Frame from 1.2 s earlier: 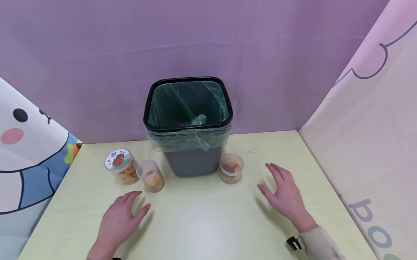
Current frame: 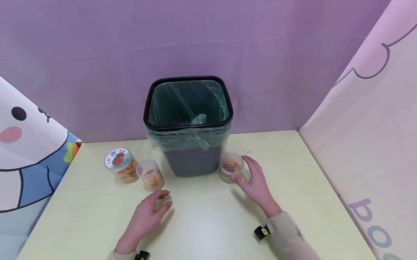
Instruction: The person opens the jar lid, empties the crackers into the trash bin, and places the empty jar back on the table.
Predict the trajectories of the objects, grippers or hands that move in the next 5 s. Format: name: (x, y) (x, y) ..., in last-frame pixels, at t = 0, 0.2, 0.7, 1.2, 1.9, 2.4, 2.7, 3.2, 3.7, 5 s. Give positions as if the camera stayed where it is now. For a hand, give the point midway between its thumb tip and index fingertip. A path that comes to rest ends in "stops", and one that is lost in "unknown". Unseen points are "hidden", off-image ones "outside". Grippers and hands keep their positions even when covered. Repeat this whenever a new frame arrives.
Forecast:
clear plastic jar of crackers: (231, 170) (231, 170) (231, 169) (231, 170) (227, 179) (220, 185) (215, 190) (210, 194) (207, 197) (204, 195)
translucent round jar lid: (231, 162) (231, 162) (232, 163) (232, 163) (229, 171) (222, 177) (218, 181) (211, 186) (208, 190) (211, 186)
left hand: (169, 198) (174, 197) (181, 196) (188, 196) (191, 197) (194, 198) (196, 197) (201, 198) stops
right hand: (236, 166) (235, 166) (233, 165) (232, 165) (230, 173) (223, 179) (218, 183) (212, 188) (209, 190) (209, 185)

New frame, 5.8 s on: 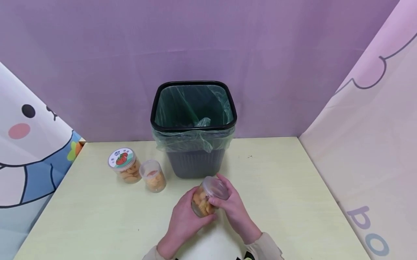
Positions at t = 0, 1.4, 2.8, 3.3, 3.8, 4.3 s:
left hand: (206, 201) (206, 200) (208, 203) (209, 205) (209, 207) (209, 210)

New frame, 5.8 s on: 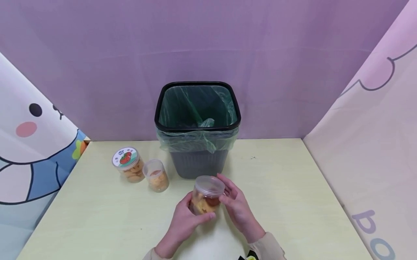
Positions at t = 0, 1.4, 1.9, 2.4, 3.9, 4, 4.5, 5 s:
clear plastic jar of crackers: (207, 197) (211, 200) (211, 202) (212, 202) (211, 205) (210, 204) (206, 198) (207, 198)
translucent round jar lid: (210, 186) (215, 189) (215, 190) (216, 191) (214, 194) (212, 193) (209, 186) (211, 186)
left hand: (208, 203) (212, 206) (212, 210) (213, 211) (211, 212) (211, 210) (207, 204) (209, 203)

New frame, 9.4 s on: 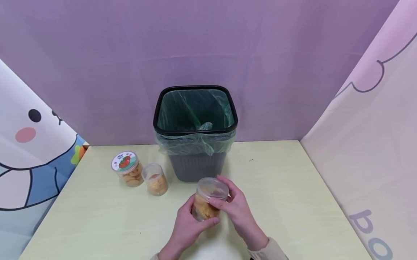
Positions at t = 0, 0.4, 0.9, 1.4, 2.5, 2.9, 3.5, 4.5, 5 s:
clear plastic jar of crackers: (208, 201) (210, 203) (210, 206) (209, 206) (205, 204) (204, 204) (203, 204) (201, 204) (199, 204)
translucent round jar lid: (212, 188) (213, 191) (214, 192) (220, 189) (251, 196) (262, 198) (266, 198) stops
left hand: (211, 206) (211, 210) (212, 211) (211, 213) (206, 210) (204, 210) (203, 209) (201, 210) (198, 209)
right hand: (212, 188) (213, 189) (214, 190) (220, 187) (251, 195) (262, 197) (267, 200) (267, 187) (255, 169)

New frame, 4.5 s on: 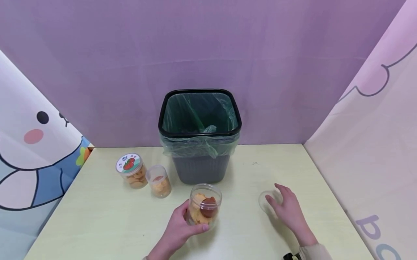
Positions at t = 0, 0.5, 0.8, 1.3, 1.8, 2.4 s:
clear plastic jar of crackers: (205, 207) (202, 206) (201, 206) (200, 206) (201, 206) (188, 198)
left hand: (205, 212) (202, 212) (201, 212) (201, 211) (201, 212) (189, 204)
right hand: (271, 190) (259, 172) (249, 155) (237, 126) (229, 112) (228, 114)

